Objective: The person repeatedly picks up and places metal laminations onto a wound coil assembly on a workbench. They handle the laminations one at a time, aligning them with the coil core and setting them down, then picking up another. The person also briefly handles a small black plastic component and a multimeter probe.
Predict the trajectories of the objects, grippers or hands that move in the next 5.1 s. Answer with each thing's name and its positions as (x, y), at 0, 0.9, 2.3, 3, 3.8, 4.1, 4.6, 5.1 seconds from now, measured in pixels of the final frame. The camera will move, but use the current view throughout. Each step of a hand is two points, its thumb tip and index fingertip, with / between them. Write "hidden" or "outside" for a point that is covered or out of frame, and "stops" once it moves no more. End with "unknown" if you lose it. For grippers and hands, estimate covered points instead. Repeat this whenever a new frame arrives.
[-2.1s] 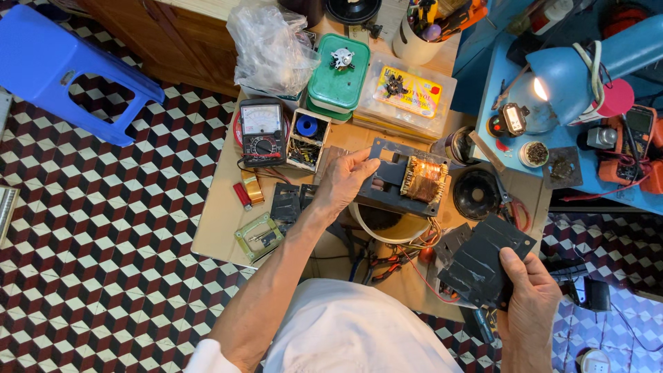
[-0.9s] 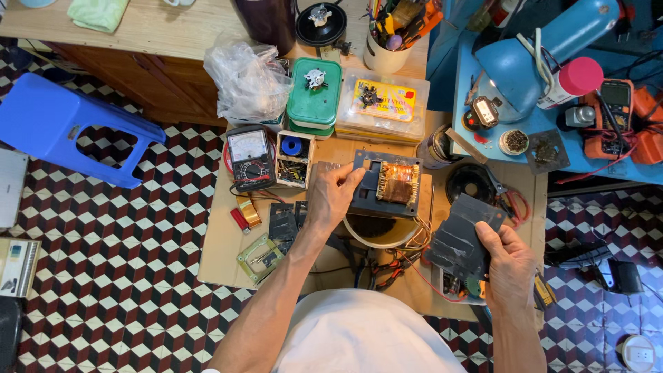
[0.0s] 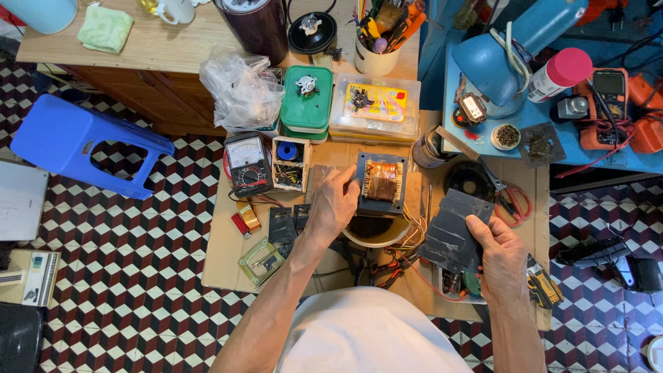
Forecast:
stack of black E-shaped laminations: (456, 230) (414, 247) (342, 180) (344, 181) (367, 207) (402, 218) (440, 221) (373, 257)
black E-shaped lamination: hidden hidden (419, 185) (403, 184) hidden hidden hidden hidden
black E-shaped lamination: hidden hidden hidden hidden hidden hidden (367, 225) (341, 224)
left hand: (354, 181)/(352, 166) (404, 239)/(414, 233) (331, 174)/(340, 163) (333, 175)/(334, 161) (359, 201)/(369, 197) (387, 236)/(390, 216) (346, 222)/(356, 212) (333, 230)/(338, 210)
right hand: (475, 221)/(468, 219) (432, 237)/(423, 247) (432, 178)/(433, 166) (407, 178)/(411, 165) (416, 210)/(409, 205) (425, 213)/(424, 211) (460, 223)/(460, 220) (394, 248)/(391, 243)

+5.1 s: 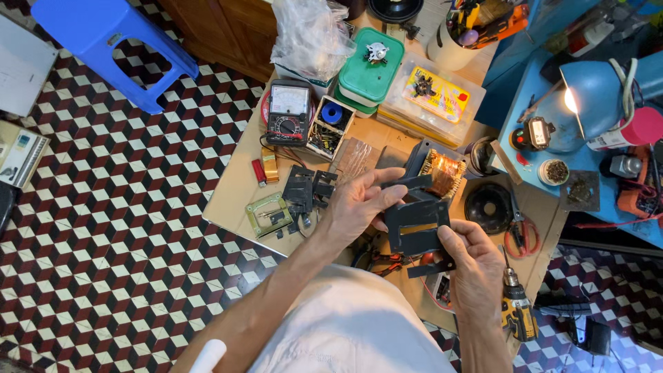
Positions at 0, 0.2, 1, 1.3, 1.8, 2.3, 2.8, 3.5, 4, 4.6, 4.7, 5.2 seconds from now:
stack of black E-shaped laminations: (418, 232) (416, 227) (488, 231) (487, 222) (482, 200) (463, 180) (468, 175) (464, 174) (464, 171) (444, 166) hidden hidden
black E-shaped lamination: (404, 190) (399, 192) (403, 162) (405, 161) (421, 167) hidden hidden hidden hidden hidden hidden hidden
left hand: (397, 192)/(402, 175) (382, 192)/(388, 185) (392, 144)/(392, 141) (395, 146)/(395, 144) (409, 157)/(409, 146) (428, 190)/(422, 155) (436, 190)/(415, 153) (438, 187)/(423, 148) (434, 185)/(418, 152) (426, 182)/(414, 142) (433, 179)/(423, 137) (399, 176)/(383, 134)
right hand: (446, 229)/(441, 224) (444, 225)/(441, 217) (510, 232)/(510, 227) (504, 223)/(511, 214) (501, 208)/(507, 202) (488, 182)/(491, 180) (492, 176)/(494, 174) (487, 173)/(488, 171) (488, 170)/(489, 169) (464, 178)/(466, 176) (467, 187)/(476, 173) (477, 235)/(484, 226)

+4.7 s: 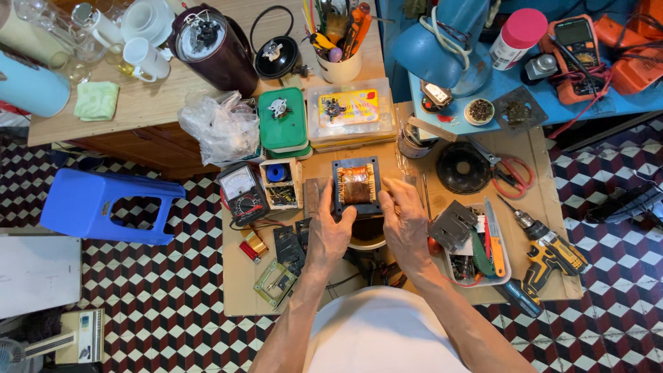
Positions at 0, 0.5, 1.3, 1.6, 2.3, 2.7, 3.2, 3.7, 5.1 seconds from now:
thick stack of black laminations: (453, 225) (441, 221) (452, 225) (453, 230) (442, 258) (453, 242) (449, 237) (512, 201) (442, 186)
black E-shaped lamination: hidden hidden hidden hidden hidden (375, 240) (367, 279) (308, 223) (341, 198)
left hand: (351, 204)/(326, 173) (323, 217)/(295, 189) (350, 276)/(326, 249) (383, 277)/(369, 251) (405, 257)/(422, 258) (365, 247)/(373, 242) (342, 252)/(359, 236) (295, 232)/(303, 226) (348, 220)/(322, 186)
right hand: (383, 194)/(385, 178) (441, 218)/(447, 204) (457, 230)/(454, 217) (469, 232)/(465, 223) (450, 270)/(447, 256) (443, 255)/(441, 235) (439, 249)/(436, 227) (467, 222)/(470, 189) (418, 193)/(412, 183)

